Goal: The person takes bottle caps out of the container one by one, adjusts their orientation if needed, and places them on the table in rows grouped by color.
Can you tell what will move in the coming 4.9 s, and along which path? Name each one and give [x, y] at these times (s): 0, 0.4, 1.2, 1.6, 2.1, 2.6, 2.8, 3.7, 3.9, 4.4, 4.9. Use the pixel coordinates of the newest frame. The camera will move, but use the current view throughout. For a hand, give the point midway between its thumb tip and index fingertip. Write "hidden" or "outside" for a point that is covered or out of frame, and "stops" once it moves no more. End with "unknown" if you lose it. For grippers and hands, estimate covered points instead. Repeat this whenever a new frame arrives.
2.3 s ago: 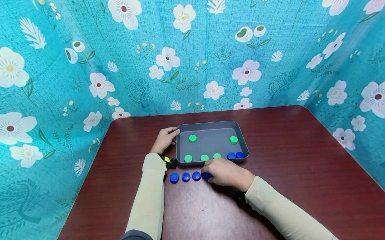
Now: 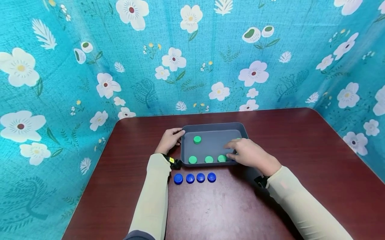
blue bottle cap: [236, 158] [236, 158] [232, 155] [231, 153] [232, 150] [235, 152] [235, 153] [232, 157] [231, 158] [230, 162] [228, 164]
right hand: [229, 153] [231, 151] [232, 155] [232, 153] [233, 151] [234, 152] [233, 154] [229, 158] [228, 159] [227, 163] [226, 166]

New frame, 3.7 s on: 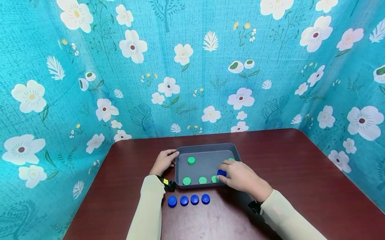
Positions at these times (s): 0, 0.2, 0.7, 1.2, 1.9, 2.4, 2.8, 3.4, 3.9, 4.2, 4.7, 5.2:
blue bottle cap: [222, 173] [221, 174] [220, 177] [218, 180] [218, 183] [218, 184] [217, 186] [217, 188] [216, 190] [216, 191] stops
right hand: [220, 174] [220, 176] [219, 180] [217, 182] [217, 185] [216, 187] [216, 189] [217, 191] [216, 193] stops

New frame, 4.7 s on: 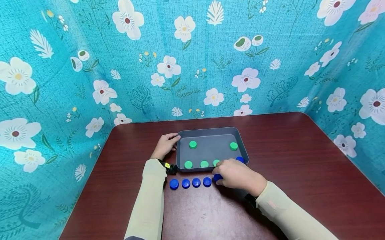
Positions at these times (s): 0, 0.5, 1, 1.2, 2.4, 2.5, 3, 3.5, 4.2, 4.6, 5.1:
right hand: [220, 181] [219, 182] [220, 182] [219, 183] [221, 182] [222, 182] [223, 172] [233, 158] [240, 155] [237, 157] [232, 161]

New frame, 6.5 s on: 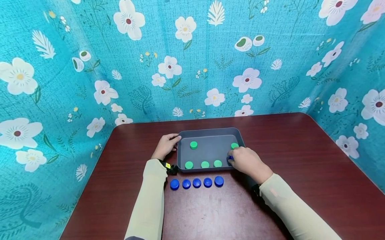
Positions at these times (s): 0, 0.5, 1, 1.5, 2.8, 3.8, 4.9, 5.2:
blue bottle cap: [231, 158] [231, 159] [231, 157] [231, 158] [233, 165] [232, 172] [232, 177] [232, 178]
right hand: [233, 160] [236, 159] [235, 157] [235, 157] [232, 165] [231, 172] [232, 178] [233, 180]

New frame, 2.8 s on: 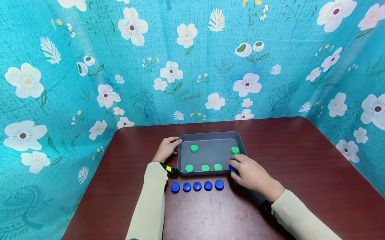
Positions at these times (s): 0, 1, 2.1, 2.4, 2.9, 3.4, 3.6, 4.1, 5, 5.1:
blue bottle cap: [233, 168] [232, 175] [232, 180] [233, 181] stops
right hand: [232, 168] [231, 175] [233, 181] [233, 183] stops

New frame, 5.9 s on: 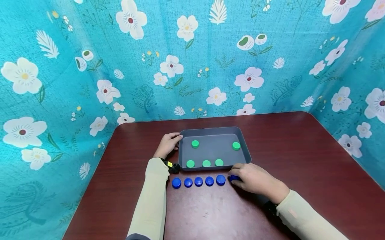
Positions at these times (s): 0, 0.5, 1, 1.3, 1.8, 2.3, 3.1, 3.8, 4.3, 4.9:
right hand: [234, 179] [234, 178] [217, 163] [209, 152] [201, 147] [195, 145] [194, 146] [196, 145] [199, 145] [199, 144]

